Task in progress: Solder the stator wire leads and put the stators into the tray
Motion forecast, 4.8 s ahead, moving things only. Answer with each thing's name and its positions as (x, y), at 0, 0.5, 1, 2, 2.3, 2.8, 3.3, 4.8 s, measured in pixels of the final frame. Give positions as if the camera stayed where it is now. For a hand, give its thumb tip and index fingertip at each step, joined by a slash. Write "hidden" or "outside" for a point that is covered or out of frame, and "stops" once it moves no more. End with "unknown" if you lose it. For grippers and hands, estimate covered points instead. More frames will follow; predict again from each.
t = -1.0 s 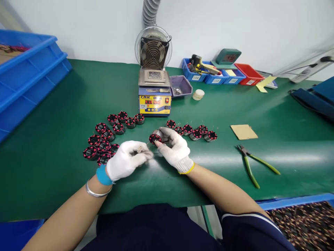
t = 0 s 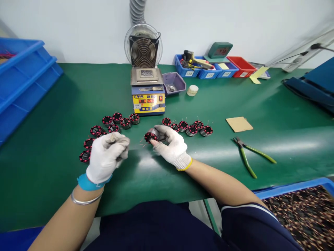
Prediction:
black stator with red windings: (151, 136) (151, 136) (156, 122) (143, 62) (140, 56) (123, 124) (148, 81) (152, 63)
left hand: (129, 140)/(127, 148) (135, 147)/(126, 159) (148, 161)/(143, 170) (161, 167)/(159, 162) (154, 148)/(151, 142) (131, 131)/(129, 122) (137, 137)/(125, 122) (139, 143)/(132, 131)
right hand: (151, 140)/(153, 128) (151, 139)/(153, 127) (156, 125)/(157, 112) (144, 71)/(145, 60) (141, 62)/(143, 55) (124, 128)/(126, 122) (148, 83)/(150, 76) (154, 64)/(155, 61)

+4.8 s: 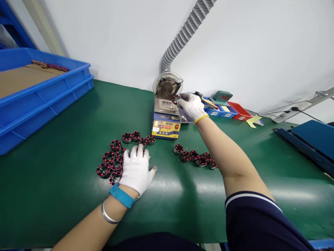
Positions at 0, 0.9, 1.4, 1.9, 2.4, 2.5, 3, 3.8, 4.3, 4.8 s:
black stator with red windings: (176, 99) (178, 150) stops
black stator with red windings: hidden (153, 169) (156, 166) (161, 166) (167, 163) (168, 164) (169, 163) (161, 165) (163, 165) (181, 104)
left hand: (153, 164)/(147, 151) (158, 176)/(153, 168) (160, 169)/(156, 161) (160, 170)/(161, 155) (162, 163)/(160, 163) (166, 166)/(163, 170) (168, 168)/(164, 174) (165, 171)/(161, 154) (168, 171)/(162, 154) (167, 180)/(165, 163)
right hand: (178, 100)/(177, 98) (163, 170)/(162, 158) (166, 168)/(162, 163) (162, 169)/(161, 156) (168, 167)/(168, 153) (167, 168)/(167, 154) (168, 169)/(167, 154) (166, 172)/(165, 157) (168, 169)/(165, 158) (181, 106)/(183, 98)

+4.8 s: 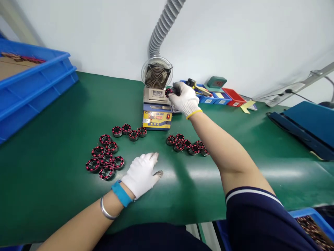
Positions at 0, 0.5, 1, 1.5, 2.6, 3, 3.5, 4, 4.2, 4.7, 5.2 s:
black stator with red windings: (170, 92) (161, 84) (162, 83) (149, 119) (166, 89) (165, 91) (165, 91) (161, 139) (170, 140) stops
black stator with red windings: (134, 135) (134, 135) (134, 135) (134, 135) (134, 135) (136, 139) (139, 145) (143, 151) (145, 153) (152, 158) (155, 154)
left hand: (159, 170)/(158, 154) (159, 171)/(158, 154) (159, 170)/(158, 153) (155, 154)/(137, 133) (147, 155)/(141, 137) (152, 155)/(145, 140) (147, 155)/(143, 144) (144, 153)/(142, 153) (146, 155)/(145, 155) (154, 160)/(152, 151) (150, 159)/(154, 145)
right hand: (171, 94)/(172, 86) (160, 89)/(161, 81) (160, 88)/(161, 81) (147, 120)/(150, 110) (165, 91)/(167, 85) (164, 92)/(166, 86) (164, 91)/(166, 86) (161, 137)/(159, 134) (169, 140)/(168, 136) (155, 157)/(152, 151) (155, 159)/(158, 147)

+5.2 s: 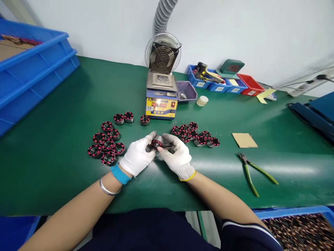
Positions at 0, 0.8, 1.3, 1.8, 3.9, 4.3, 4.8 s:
black stator with red windings: (158, 143) (162, 142) (165, 140) (176, 72) (173, 74) (173, 69) (173, 68)
left hand: (152, 148)/(156, 134) (149, 140)/(147, 148) (154, 148)/(150, 154) (163, 155)/(162, 157) (160, 146)/(154, 131) (159, 151)/(155, 132) (159, 152)/(156, 133)
right hand: (157, 148)/(161, 136) (162, 145)/(166, 135) (164, 143)/(169, 133) (176, 76)/(180, 69) (171, 75)/(173, 73) (170, 72)/(173, 66) (170, 71)/(173, 65)

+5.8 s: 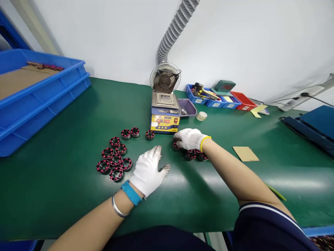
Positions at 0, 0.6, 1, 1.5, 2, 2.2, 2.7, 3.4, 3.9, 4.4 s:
black stator with red windings: (150, 135) (156, 155) (158, 159) (157, 159) (161, 160) (160, 159) (157, 155) (166, 153) stops
left hand: (165, 164)/(160, 147) (160, 161)/(152, 145) (160, 162)/(157, 153) (161, 162)/(157, 153) (163, 163)/(162, 151) (160, 163)/(162, 149) (160, 159)/(158, 147) (149, 149)/(150, 151) (161, 154)/(157, 158) (161, 161)/(158, 162)
right hand: (178, 144)/(174, 140) (161, 157)/(155, 152) (171, 159)/(163, 153) (169, 161)/(164, 153) (163, 162)/(159, 150) (159, 166)/(160, 150) (164, 158)/(162, 151) (168, 158)/(168, 145) stops

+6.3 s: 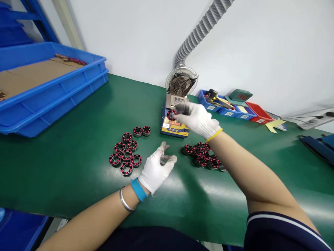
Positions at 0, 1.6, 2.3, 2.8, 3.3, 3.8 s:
black stator with red windings: (173, 115) (188, 84) (189, 96) (186, 98) (188, 97) (180, 125)
left hand: (173, 157)/(166, 143) (172, 173)/(173, 151) (171, 172)/(173, 152) (171, 173)/(172, 152) (171, 172)/(172, 152) (172, 169)/(170, 147)
right hand: (173, 117)/(173, 107) (185, 92)/(183, 91) (189, 98)/(190, 97) (186, 100)/(187, 98) (187, 99)/(188, 97) (180, 132)/(173, 128)

